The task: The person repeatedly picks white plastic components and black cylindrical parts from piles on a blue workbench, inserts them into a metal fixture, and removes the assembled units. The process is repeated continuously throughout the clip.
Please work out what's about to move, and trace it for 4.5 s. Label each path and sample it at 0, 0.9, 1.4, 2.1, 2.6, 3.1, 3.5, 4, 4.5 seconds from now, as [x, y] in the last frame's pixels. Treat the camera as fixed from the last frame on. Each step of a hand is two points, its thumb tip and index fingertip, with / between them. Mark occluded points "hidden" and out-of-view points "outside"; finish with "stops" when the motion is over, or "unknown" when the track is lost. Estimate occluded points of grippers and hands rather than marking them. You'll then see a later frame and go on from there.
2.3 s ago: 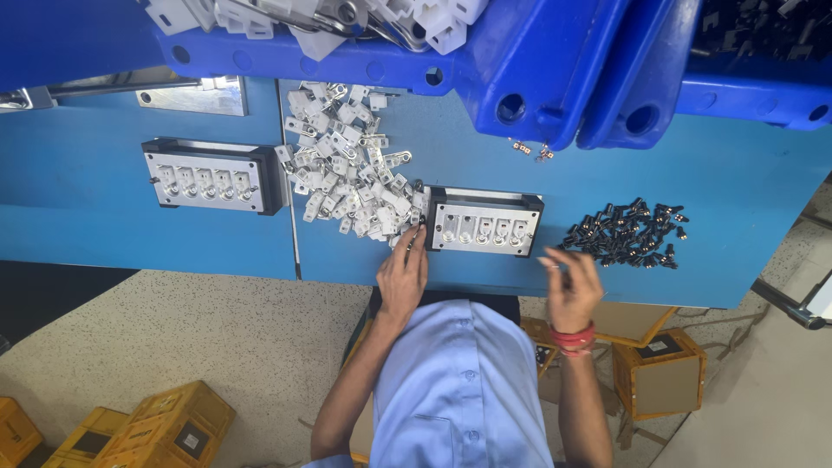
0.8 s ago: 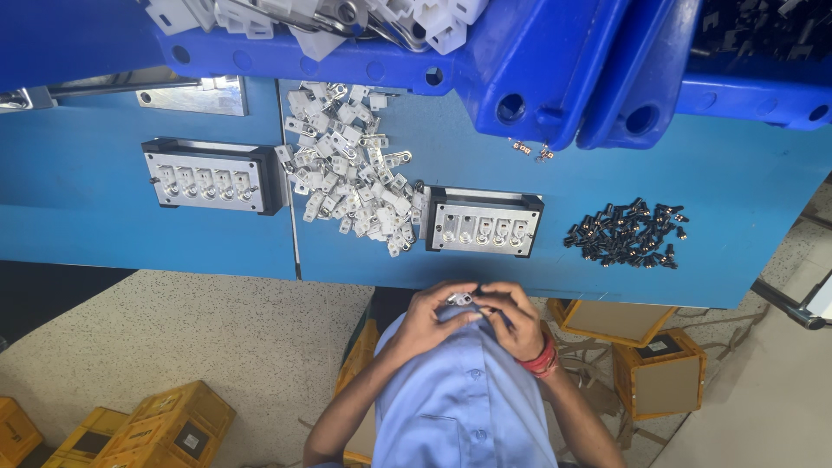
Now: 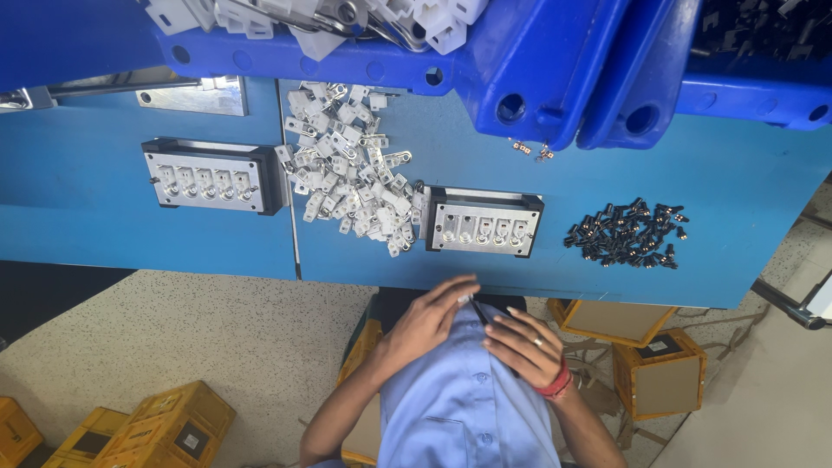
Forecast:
black tweezers: [482, 315] [582, 296] [575, 267] [515, 320] [495, 307] [487, 318] [498, 316] [578, 288] [554, 271]
white plastic component: [464, 298] [468, 229] [468, 229] [468, 229] [468, 229] [468, 229] [468, 229] [468, 229] hidden
white plastic component: hidden hidden [436, 267] [479, 302] [468, 294] [473, 301] [450, 228] [450, 227] hidden
left hand: [457, 305]/[476, 285] [421, 217]/[424, 190] [443, 275]/[430, 260] [481, 310]/[488, 288] [472, 301]/[478, 282] [467, 308]/[484, 288] [454, 239]/[451, 216] [460, 285]/[464, 269] [471, 248]/[474, 245]
right hand: [490, 350]/[487, 339] [573, 284]/[571, 272] [555, 253]/[573, 247] [490, 318]/[494, 307] [502, 323]/[498, 314] [493, 347]/[491, 337] [501, 341]/[507, 338] [569, 275]/[572, 263] [537, 263]/[552, 257]

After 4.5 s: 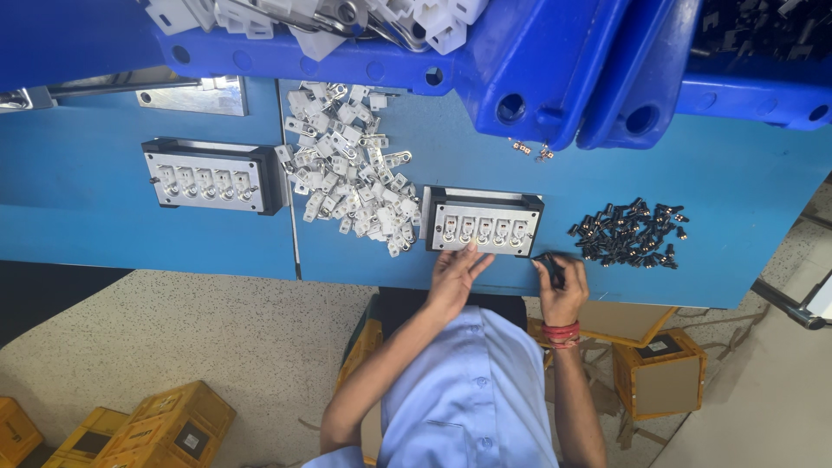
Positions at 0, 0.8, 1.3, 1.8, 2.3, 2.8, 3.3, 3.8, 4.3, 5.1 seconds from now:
metal five-slot fixture plate: [484, 230] [126, 191] [123, 182] [123, 182] [123, 182] [123, 182] [123, 182] [123, 182] [123, 182] hidden
black tweezers: [554, 272] [546, 276] [542, 278] [557, 275] [585, 288] [606, 288] [626, 287] [625, 284] [620, 284] [616, 285]
small black cylindrical part: hidden hidden hidden [547, 253] [565, 254] hidden hidden hidden hidden hidden
left hand: [471, 248]/[474, 246] [102, 202]/[115, 179] [165, 236]/[192, 241] [402, 252]/[393, 246] [406, 254]/[390, 251] [805, 41]/[784, 39] [768, 69]/[767, 52] [117, 243]/[113, 219] [88, 229]/[96, 216] [525, 167]/[500, 92]
right hand: [537, 263]/[552, 258] [530, 264]/[541, 261] [530, 266]/[538, 262] [545, 261]/[551, 260] [571, 278]/[580, 273] [624, 270]/[629, 269] [620, 268]/[623, 268] [621, 262]/[624, 274] [625, 260]/[617, 281] [619, 268]/[611, 282]

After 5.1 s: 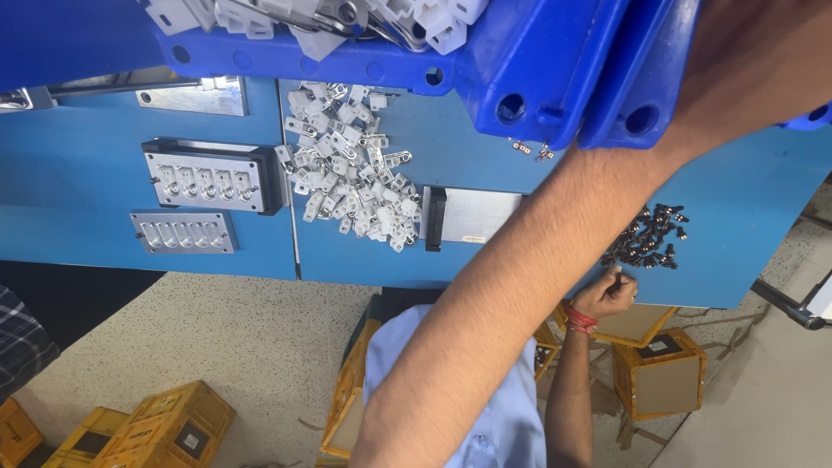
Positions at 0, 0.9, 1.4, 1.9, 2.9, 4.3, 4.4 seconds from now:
left hand: [522, 164]/[497, 90] outside outside outside/[796, 21] outside/[783, 37] outside/[761, 23] [797, 2]/[770, 28]
right hand: [618, 267]/[610, 281] [560, 268]/[579, 271] [528, 267]/[549, 269] [523, 261]/[544, 265] [521, 260]/[543, 265] stops

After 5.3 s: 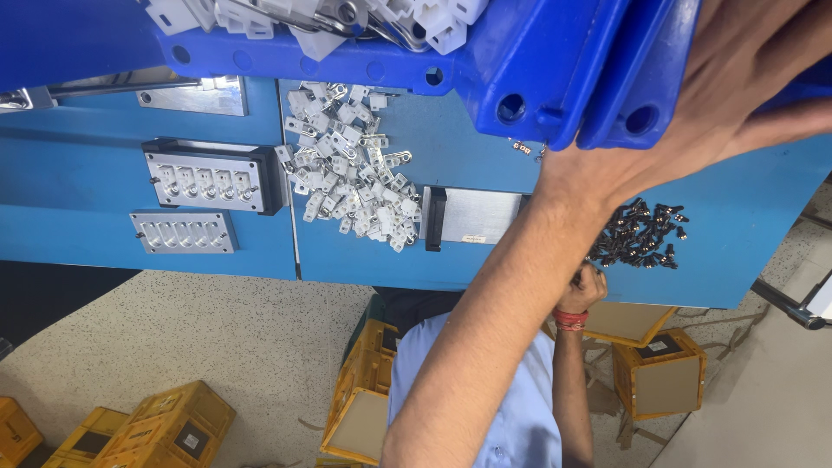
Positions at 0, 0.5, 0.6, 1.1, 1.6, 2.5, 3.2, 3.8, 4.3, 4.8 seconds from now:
metal five-slot fixture plate: [183, 233] [183, 233] [183, 233] [179, 232] [211, 241] [481, 230] stops
black tweezers: [577, 277] [571, 274] [571, 274] [567, 272] [569, 273] [568, 274] [569, 277] [533, 292] [521, 308] [511, 318]
white plastic component: hidden hidden hidden hidden hidden hidden hidden [446, 288] [492, 305] [477, 296]
small black cylindrical part: hidden [562, 253] [562, 253] [562, 253] [562, 253] [562, 253] [555, 263] [509, 286] [500, 306] hidden
left hand: outside [648, 180]/[690, 98] [564, 222]/[567, 171] [221, 262]/[199, 218] [252, 262]/[238, 229] [495, 259]/[535, 196] [421, 206]/[411, 196] [438, 291]/[434, 264] [488, 301]/[502, 293] [484, 301]/[488, 279]
right hand: [557, 261]/[569, 275] [561, 256]/[566, 270] [561, 257]/[567, 271] [558, 255]/[565, 270] [560, 254]/[566, 270] [555, 257]/[572, 258] [563, 264]/[565, 258] [508, 290]/[519, 278] [488, 313]/[507, 301] [512, 341]/[513, 333]

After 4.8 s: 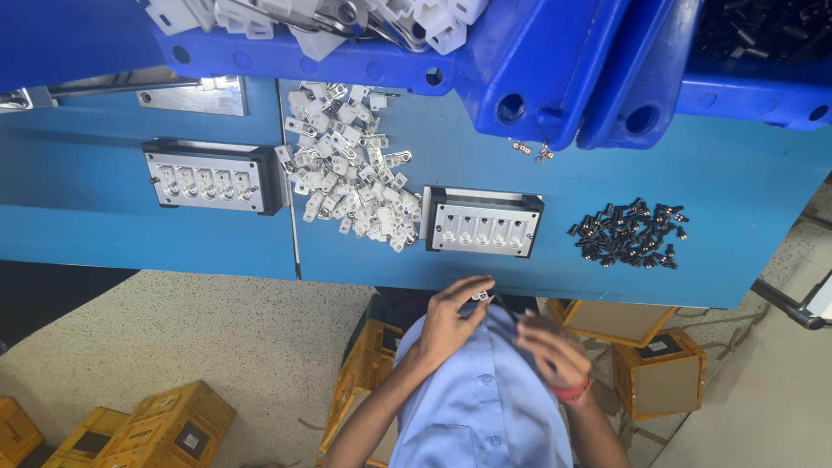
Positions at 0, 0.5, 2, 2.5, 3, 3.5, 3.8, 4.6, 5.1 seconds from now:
black tweezers: [515, 319] [495, 313] [583, 257] [520, 306] [501, 317] [512, 308] [545, 292] [595, 265] [595, 266]
white plastic component: [480, 296] [469, 292] [452, 225] stops
white plastic component: hidden hidden [422, 265] [493, 299] [475, 290] [471, 265] [470, 227] stops
white plastic component: hidden hidden [408, 239] [408, 239] [408, 239] [408, 239] [408, 239] [413, 243] [478, 302]
left hand: [487, 302]/[492, 279] [459, 300]/[473, 278] [427, 270]/[421, 261] [489, 305]/[496, 285] [476, 296]/[484, 274] [472, 273]/[474, 251] [473, 239]/[469, 213] [423, 252]/[407, 240] [482, 312]/[483, 294]
right hand: [515, 342]/[517, 334] [500, 340]/[503, 333] [560, 239]/[570, 233] [498, 298]/[504, 291] [509, 348]/[514, 343] [515, 339]/[519, 334] [554, 315]/[556, 315] [577, 251]/[595, 245] [575, 250]/[594, 247]

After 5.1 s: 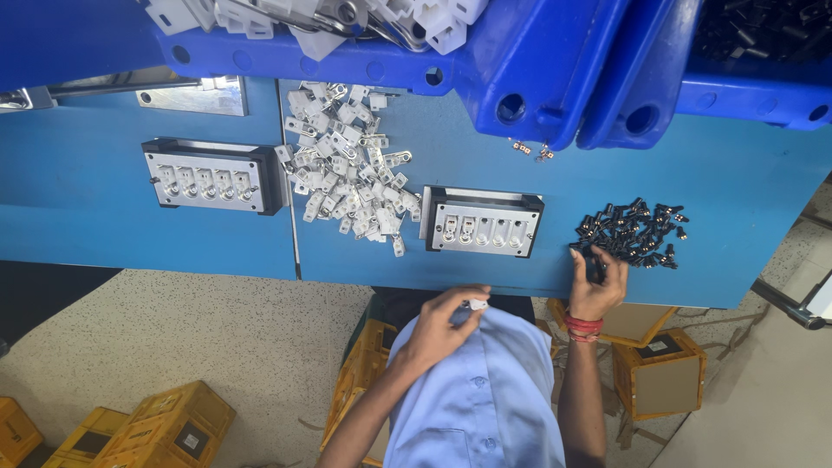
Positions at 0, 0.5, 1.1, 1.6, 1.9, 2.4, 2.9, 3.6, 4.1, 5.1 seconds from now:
black tweezers: [594, 268] [566, 285] [524, 298] [513, 321] [527, 307] [568, 301] [588, 276] [582, 275] [579, 280] [518, 317]
white plastic component: [477, 304] [488, 294] [491, 298] [486, 299] [489, 266] [486, 231] stops
white plastic component: [398, 246] [398, 246] [398, 246] [398, 246] [398, 246] [398, 246] [398, 246] [398, 246] [399, 247] [485, 288]
left hand: [481, 314]/[482, 296] [488, 301]/[496, 281] [490, 305]/[501, 285] [484, 307]/[498, 283] [485, 274]/[489, 252] [493, 244]/[485, 208] [491, 247]/[483, 208] [457, 251]/[453, 220] [407, 260]/[389, 244] [485, 291]/[479, 288]
right hand: [574, 251]/[594, 248] [544, 270]/[554, 268] [516, 302]/[514, 294] [515, 332]/[512, 329] [530, 334]/[534, 330] [566, 301]/[566, 293] [577, 263]/[589, 252] [574, 263]/[579, 255] [566, 263]/[572, 257] [490, 310]/[495, 300]

